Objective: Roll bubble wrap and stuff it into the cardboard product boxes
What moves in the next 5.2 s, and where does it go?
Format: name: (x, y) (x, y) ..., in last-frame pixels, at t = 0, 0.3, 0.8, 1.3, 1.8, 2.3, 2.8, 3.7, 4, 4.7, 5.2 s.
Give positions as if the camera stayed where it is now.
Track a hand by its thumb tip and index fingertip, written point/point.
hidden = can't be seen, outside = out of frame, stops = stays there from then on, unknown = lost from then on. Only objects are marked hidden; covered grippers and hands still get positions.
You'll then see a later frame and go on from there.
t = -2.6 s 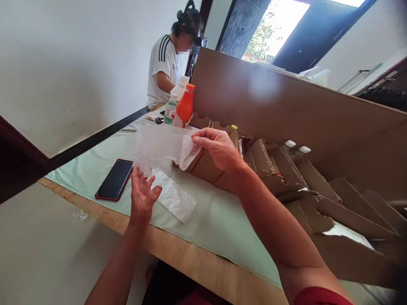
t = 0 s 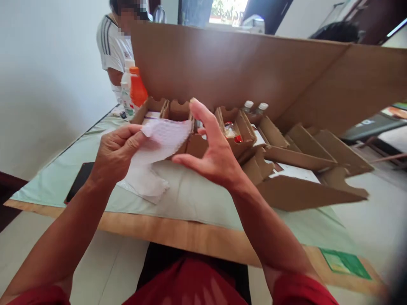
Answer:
long bubble wrap strip: (153, 152) (257, 172) (225, 218) (221, 214) (221, 215) (228, 224) (223, 206) (218, 203) (217, 205) (211, 200) (222, 221)
left hand: (159, 140)/(158, 138) (190, 187)/(187, 187) (190, 191)/(188, 177) (195, 222)/(195, 203) (184, 206)/(179, 203) (218, 187)/(222, 170) (207, 226)/(205, 211) (209, 219)/(207, 209) (208, 217)/(209, 209) (204, 202)/(197, 193) (220, 218)/(210, 208)
right hand: (172, 154)/(178, 123) (296, 157)/(299, 161) (276, 220)/(281, 214) (227, 229)/(229, 211) (262, 219)/(261, 218) (238, 272)/(230, 249) (249, 242)/(237, 227) (226, 232)/(221, 223) (227, 227)/(225, 215) (217, 213)/(214, 203) (230, 230)/(225, 211)

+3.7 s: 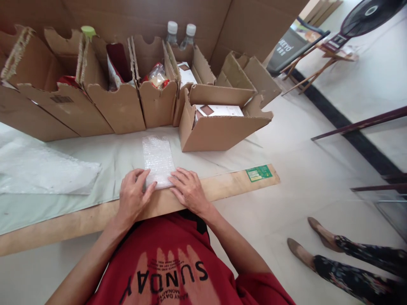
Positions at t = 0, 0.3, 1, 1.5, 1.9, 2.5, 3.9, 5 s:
long bubble wrap strip: (159, 164) (157, 166) (152, 164) (159, 181) (278, 86) (265, 110) (258, 114) (244, 113)
left hand: (153, 183)/(151, 173) (151, 181)/(152, 173) (143, 169)/(137, 162) (155, 179)/(151, 172) (206, 135)/(208, 112) (216, 124)/(212, 122) unknown
right hand: (171, 187)/(167, 181) (171, 183)/(168, 173) (162, 173)/(158, 165) (166, 187)/(165, 169) (290, 91)/(279, 90) (270, 102)/(266, 107) (259, 105)/(253, 104) (254, 135)/(255, 121)

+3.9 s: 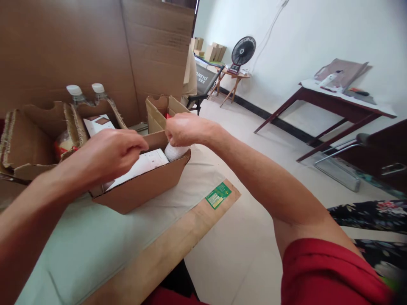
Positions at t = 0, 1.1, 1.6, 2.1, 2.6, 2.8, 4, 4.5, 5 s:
long bubble wrap strip: (176, 151) (166, 151) (166, 151) (166, 151) (166, 151) (166, 151) (166, 151) (166, 151) hidden
cardboard box with white carton: (141, 175) (140, 172) (127, 191) (13, 140) outside (29, 156) (185, 166) (175, 156) (148, 121)
right hand: (174, 142)/(170, 142) (181, 172)/(181, 154) (158, 195)/(162, 180) (111, 176)/(135, 134) (69, 166)/(98, 129) (68, 172)/(96, 134) (197, 198)/(204, 171) (166, 186)/(197, 166) (149, 173)/(155, 158)

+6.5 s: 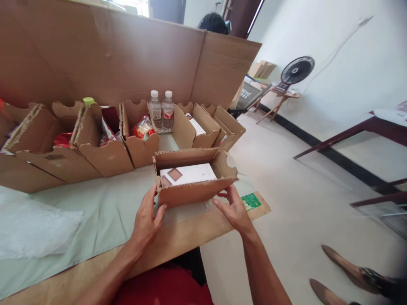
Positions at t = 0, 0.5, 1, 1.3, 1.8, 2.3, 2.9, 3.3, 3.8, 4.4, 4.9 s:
square bubble wrap sheet: hidden hidden outside outside outside outside (69, 224) (115, 214) (117, 241) (130, 231) (134, 230)
cardboard box with white carton: (191, 178) (175, 159) stops
left hand: (162, 202)/(158, 185) (136, 204)/(139, 192) outside outside/(2, 255) outside outside (32, 252)/(43, 241) (76, 230)/(84, 217) (77, 254)/(82, 222) (92, 222)/(82, 204) (125, 228)/(124, 207)
right hand: (213, 197)/(217, 181) (191, 194)/(192, 192) (52, 243)/(41, 244) outside unknown

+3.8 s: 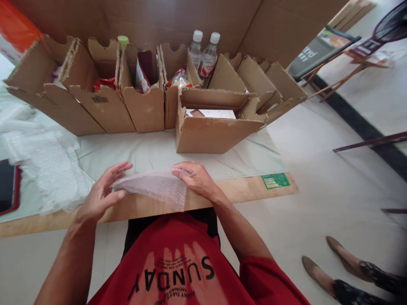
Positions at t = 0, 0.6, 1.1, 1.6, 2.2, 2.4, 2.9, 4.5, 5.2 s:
square bubble wrap sheet: (156, 186) (166, 182) (167, 183) (163, 184) (167, 199) (173, 186) (177, 185) (171, 182) (172, 181)
left hand: (130, 188)/(129, 165) (136, 167)/(126, 152) (160, 180)/(158, 163) (141, 216)/(137, 222) (147, 214)/(146, 213) (146, 184)/(142, 181) (159, 217)/(170, 196) (159, 158)/(161, 149) (159, 202)/(168, 195)
right hand: (173, 172)/(170, 174) (194, 158)/(195, 151) (181, 177)/(181, 162) (186, 161)/(188, 164) (201, 205)/(203, 204) (203, 211)/(201, 210) (207, 206)/(197, 203) (186, 206)/(184, 184) (188, 206)/(186, 188)

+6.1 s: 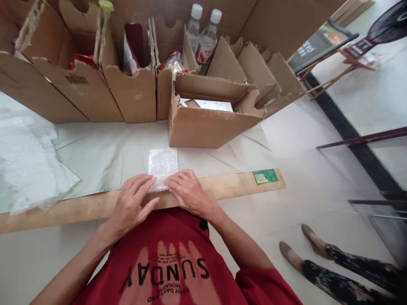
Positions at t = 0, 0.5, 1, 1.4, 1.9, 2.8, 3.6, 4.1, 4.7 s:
square bubble wrap sheet: (163, 169) (158, 164) (155, 174) (171, 185) (179, 183) (275, 95) (241, 110) (237, 114) (234, 118)
cardboard box with white carton: (212, 114) (212, 114) (212, 114) (212, 114) (212, 114) (206, 121) (227, 105) (217, 107) (218, 110)
left hand: (153, 192)/(155, 179) (150, 161)/(149, 156) (158, 181)/(154, 168) (169, 189)/(166, 177) (179, 190)/(178, 180) (227, 111)/(229, 119) (225, 103)/(228, 103) (208, 118)/(216, 113) (208, 119)/(217, 118)
right hand: (169, 187)/(162, 184) (165, 177)/(160, 168) (163, 181)/(158, 172) (169, 199)/(166, 162) (186, 190)/(182, 168) (283, 93)/(283, 87) (245, 113)/(241, 106) (240, 109)/(240, 113) (238, 113)/(233, 109)

